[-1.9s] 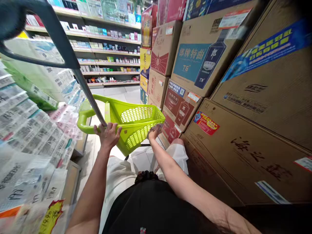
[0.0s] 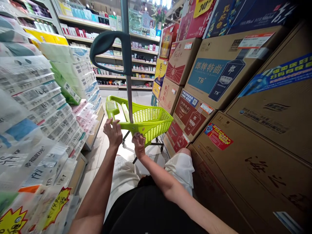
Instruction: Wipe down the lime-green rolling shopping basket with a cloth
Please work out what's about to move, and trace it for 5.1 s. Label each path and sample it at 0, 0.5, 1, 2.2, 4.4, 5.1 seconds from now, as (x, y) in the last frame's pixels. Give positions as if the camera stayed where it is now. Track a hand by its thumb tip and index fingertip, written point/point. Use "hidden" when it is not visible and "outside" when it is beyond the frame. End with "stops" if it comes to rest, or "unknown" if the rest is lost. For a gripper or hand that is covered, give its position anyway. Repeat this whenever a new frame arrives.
small pinkish-grey cloth: (138, 138) (140, 141) hidden (142, 123) hidden (128, 129)
left hand: (118, 125)/(120, 121) (121, 123)/(125, 122) (121, 126)/(126, 124) (125, 128)/(129, 125) (135, 124)/(135, 125) (132, 131)/(131, 128)

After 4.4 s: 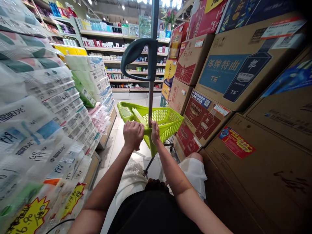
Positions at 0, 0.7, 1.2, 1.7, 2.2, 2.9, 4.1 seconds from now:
small pinkish-grey cloth: hidden (135, 131) (132, 132) (121, 121) (126, 115) (139, 120) (122, 132)
left hand: (142, 126)/(142, 127) (139, 132)/(138, 129) (137, 132)/(130, 127) (122, 120)/(123, 117) (127, 115)/(129, 115) (141, 118)/(143, 118) (135, 120)/(132, 125)

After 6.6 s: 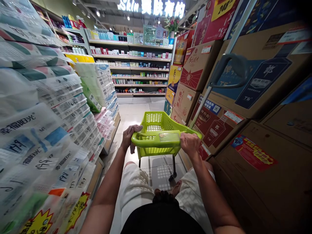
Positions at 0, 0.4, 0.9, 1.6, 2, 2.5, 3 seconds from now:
small pinkish-grey cloth: (134, 135) (137, 139) (138, 142) (137, 135) (145, 138) (157, 134) (150, 138)
left hand: (134, 127)/(137, 127) (134, 133)/(138, 132) (134, 143)/(135, 137) (142, 139)/(141, 136) (155, 141)/(150, 137) (168, 127)/(165, 130) (160, 127)/(158, 128)
right hand: (182, 134)/(182, 140) (185, 132)/(184, 138) (182, 132)/(182, 138) (178, 131)/(177, 137) (176, 132)/(175, 137) (176, 134)/(172, 135) (176, 130)/(173, 136)

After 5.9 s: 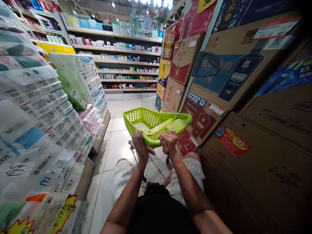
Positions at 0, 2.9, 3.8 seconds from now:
small pinkish-grey cloth: (141, 139) (147, 149) (141, 130)
left hand: (139, 140)/(139, 133) (149, 147)/(144, 140) (143, 130)/(144, 127)
right hand: (161, 137)/(160, 142) (175, 134)/(172, 139) (165, 136)/(166, 139)

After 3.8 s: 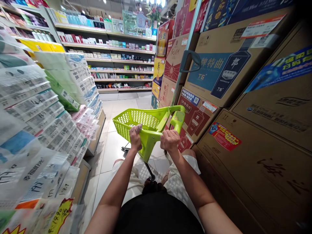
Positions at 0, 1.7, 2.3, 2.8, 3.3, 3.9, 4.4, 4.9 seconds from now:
small pinkish-grey cloth: (137, 130) hidden (127, 134) (109, 132) (112, 142) (115, 137) (139, 138) (145, 138)
right hand: (161, 135)/(162, 137) (154, 140)/(153, 133) (156, 142)/(155, 134) (157, 143)/(155, 135) (157, 144)/(155, 136) (157, 143)/(155, 135) (156, 143)/(155, 135) (174, 128)/(176, 135)

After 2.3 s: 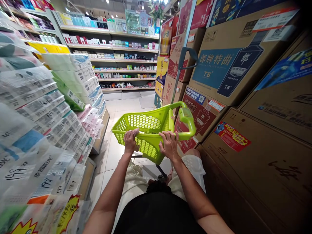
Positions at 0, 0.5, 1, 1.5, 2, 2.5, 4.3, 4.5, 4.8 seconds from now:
small pinkish-grey cloth: (132, 133) (114, 132) (117, 141) (120, 136) (143, 138) (149, 138) (133, 147) (134, 145) (137, 140)
left hand: (137, 139)/(139, 132) (119, 137)/(120, 131) (112, 136)/(110, 133) (124, 138)/(124, 136) (142, 141)/(144, 136) (150, 142)/(152, 137) (138, 146)/(136, 144) unknown
right hand: (161, 142)/(160, 134) (162, 143)/(160, 135) (162, 144)/(160, 136) (162, 143)/(160, 135) (161, 143)/(160, 135) (179, 128)/(181, 135) (171, 134)/(173, 138) stops

